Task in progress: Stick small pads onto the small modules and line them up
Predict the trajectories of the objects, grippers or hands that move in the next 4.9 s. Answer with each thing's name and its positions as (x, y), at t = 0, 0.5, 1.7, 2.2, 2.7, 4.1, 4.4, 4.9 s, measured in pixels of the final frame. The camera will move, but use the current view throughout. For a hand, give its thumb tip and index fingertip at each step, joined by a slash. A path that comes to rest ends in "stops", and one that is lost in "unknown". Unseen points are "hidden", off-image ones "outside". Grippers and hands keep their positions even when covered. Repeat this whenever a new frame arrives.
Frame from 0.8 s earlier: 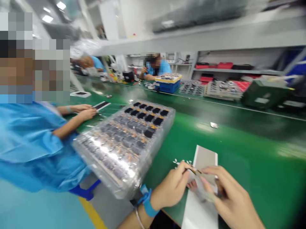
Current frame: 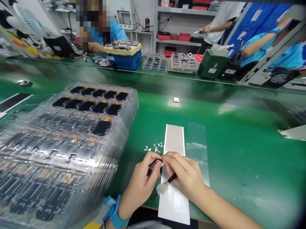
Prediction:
black tweezers with taped handle: (168, 182) (165, 142) (182, 159) (182, 160) (209, 150) (223, 176) (223, 177) (244, 182)
small black display module: (155, 165) (157, 176) (158, 165) (158, 166) (180, 175) (177, 168) (177, 169) (173, 166)
left hand: (160, 161)/(162, 163) (164, 173)/(164, 177) (160, 161)/(160, 165) (163, 165)/(159, 166) (182, 176)/(187, 173) (176, 162)/(179, 167) (175, 161)/(178, 165) (177, 162)/(171, 168)
right hand: (167, 162)/(161, 160) (160, 144)/(164, 149) (165, 163)/(168, 170) (164, 163)/(166, 169) (196, 149)/(195, 151) (203, 168)/(207, 171) (202, 168)/(207, 170) (219, 170)/(224, 171)

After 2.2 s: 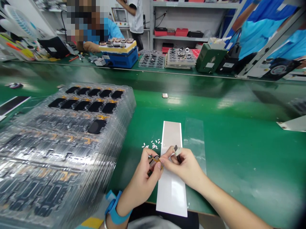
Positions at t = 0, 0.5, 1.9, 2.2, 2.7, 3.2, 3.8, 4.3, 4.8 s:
black tweezers with taped handle: (178, 155) (205, 144) (217, 168) (218, 169) (239, 173) (224, 186) (223, 185) (270, 212) (248, 201)
small black display module: (154, 162) (178, 169) (173, 163) (173, 163) (169, 162) (183, 173) (182, 172) (182, 174) (178, 169)
left hand: (159, 160)/(156, 162) (179, 171)/(184, 167) (172, 157)/(175, 162) (171, 156)/(174, 160) (173, 157)/(168, 163) (186, 172)/(186, 175) (185, 173)/(184, 174) (188, 176)/(193, 176) (182, 170)/(192, 173)
right hand: (160, 158)/(163, 164) (192, 144)/(192, 146) (198, 162)/(202, 164) (198, 162)/(202, 163) (214, 163)/(219, 164) (205, 183)/(204, 183) (205, 182)/(205, 182) (235, 195)/(243, 199) (213, 182)/(221, 186)

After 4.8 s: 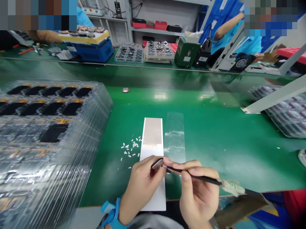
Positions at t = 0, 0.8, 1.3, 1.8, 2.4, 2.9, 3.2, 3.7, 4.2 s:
black tweezers with taped handle: (213, 181) (205, 177) (206, 177) (208, 180) (206, 180) (193, 165) (181, 136) (183, 93) (170, 112)
small black display module: (157, 163) (161, 158) (161, 156) (162, 157) (160, 157) (168, 162) (191, 135) (176, 99) (143, 96)
left hand: (161, 164)/(171, 165) (162, 163)/(166, 141) (161, 162)/(165, 141) (160, 161)/(167, 142) (161, 163)/(166, 143) (159, 162)/(163, 146) (152, 155)/(144, 133) (154, 153)/(145, 134) unknown
right hand: (186, 171)/(191, 173) (180, 167)/(185, 169) (180, 168)/(186, 170) (180, 168)/(186, 170) (178, 168)/(182, 171) (180, 161)/(174, 159) (168, 132)/(171, 134) (176, 99)/(179, 99) (166, 113)/(168, 117)

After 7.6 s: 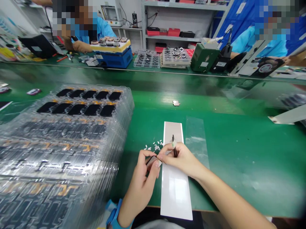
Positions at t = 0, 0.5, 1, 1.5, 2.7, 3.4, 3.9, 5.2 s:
black tweezers with taped handle: (174, 147) (173, 157) (175, 140) (203, 145) (219, 169) (213, 163) (226, 177) (275, 205)
small black display module: (153, 162) (153, 162) (154, 163) (179, 170) (172, 164) (169, 163) (184, 174) (182, 172)
left hand: (156, 160)/(155, 160) (153, 159)/(153, 161) (155, 159)/(155, 164) (179, 172)/(184, 166) (170, 157)/(174, 161) (171, 158)/(167, 162) (188, 173)/(190, 176) (189, 173)/(195, 170)
right hand: (156, 158)/(161, 162) (155, 161)/(158, 163) (169, 145)/(169, 153) (188, 146)/(189, 147) (197, 164)/(200, 165) (201, 161)/(202, 160) (205, 175)/(208, 174) (231, 187)/(244, 191)

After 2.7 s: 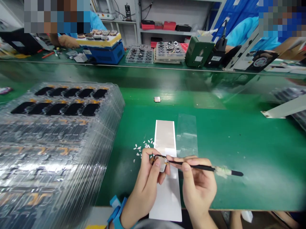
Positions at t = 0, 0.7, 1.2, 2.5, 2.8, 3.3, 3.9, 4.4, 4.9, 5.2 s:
black tweezers with taped handle: (206, 168) (201, 161) (216, 174) (259, 205) (235, 195) (234, 193) (223, 190) (222, 190) (221, 191) (221, 193)
small black display module: (161, 163) (158, 163) (178, 173) (175, 172) (169, 171) (171, 166) (170, 162) stops
left hand: (158, 157)/(162, 161) (158, 158)/(155, 161) (177, 172)/(179, 175) (177, 172)/(184, 168) (173, 172)/(181, 169) (173, 168)/(181, 152) (170, 166)/(177, 147) stops
right hand: (185, 163)/(187, 164) (188, 159)/(189, 159) (195, 173)/(197, 172) (216, 186)/(228, 191) (199, 180)/(208, 185) (196, 177)/(205, 181) (189, 173)/(197, 178) (188, 173)/(195, 176) (189, 174)/(196, 178) (189, 175)/(196, 179)

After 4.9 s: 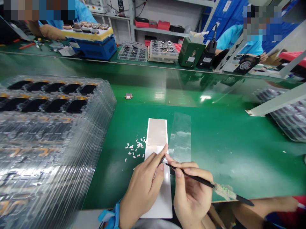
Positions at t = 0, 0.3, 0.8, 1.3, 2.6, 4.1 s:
black tweezers with taped handle: (209, 184) (210, 186) (212, 180) (209, 187) (180, 90) (153, 193)
small black display module: (162, 160) (162, 160) (163, 161) (162, 161) (175, 95) (167, 93)
small black display module: (2, 103) (2, 103) (2, 103) (2, 103) (2, 103) (138, 164)
left hand: (161, 164)/(169, 144) (161, 165)/(169, 144) (163, 164)/(169, 144) (161, 165)/(169, 143) outside/(22, 168) (140, 162)/(142, 165)
right hand: (180, 169)/(186, 173) (180, 171)/(186, 174) (183, 170)/(189, 172) (179, 172)/(183, 176) (173, 93)/(178, 95) (148, 163)/(141, 164)

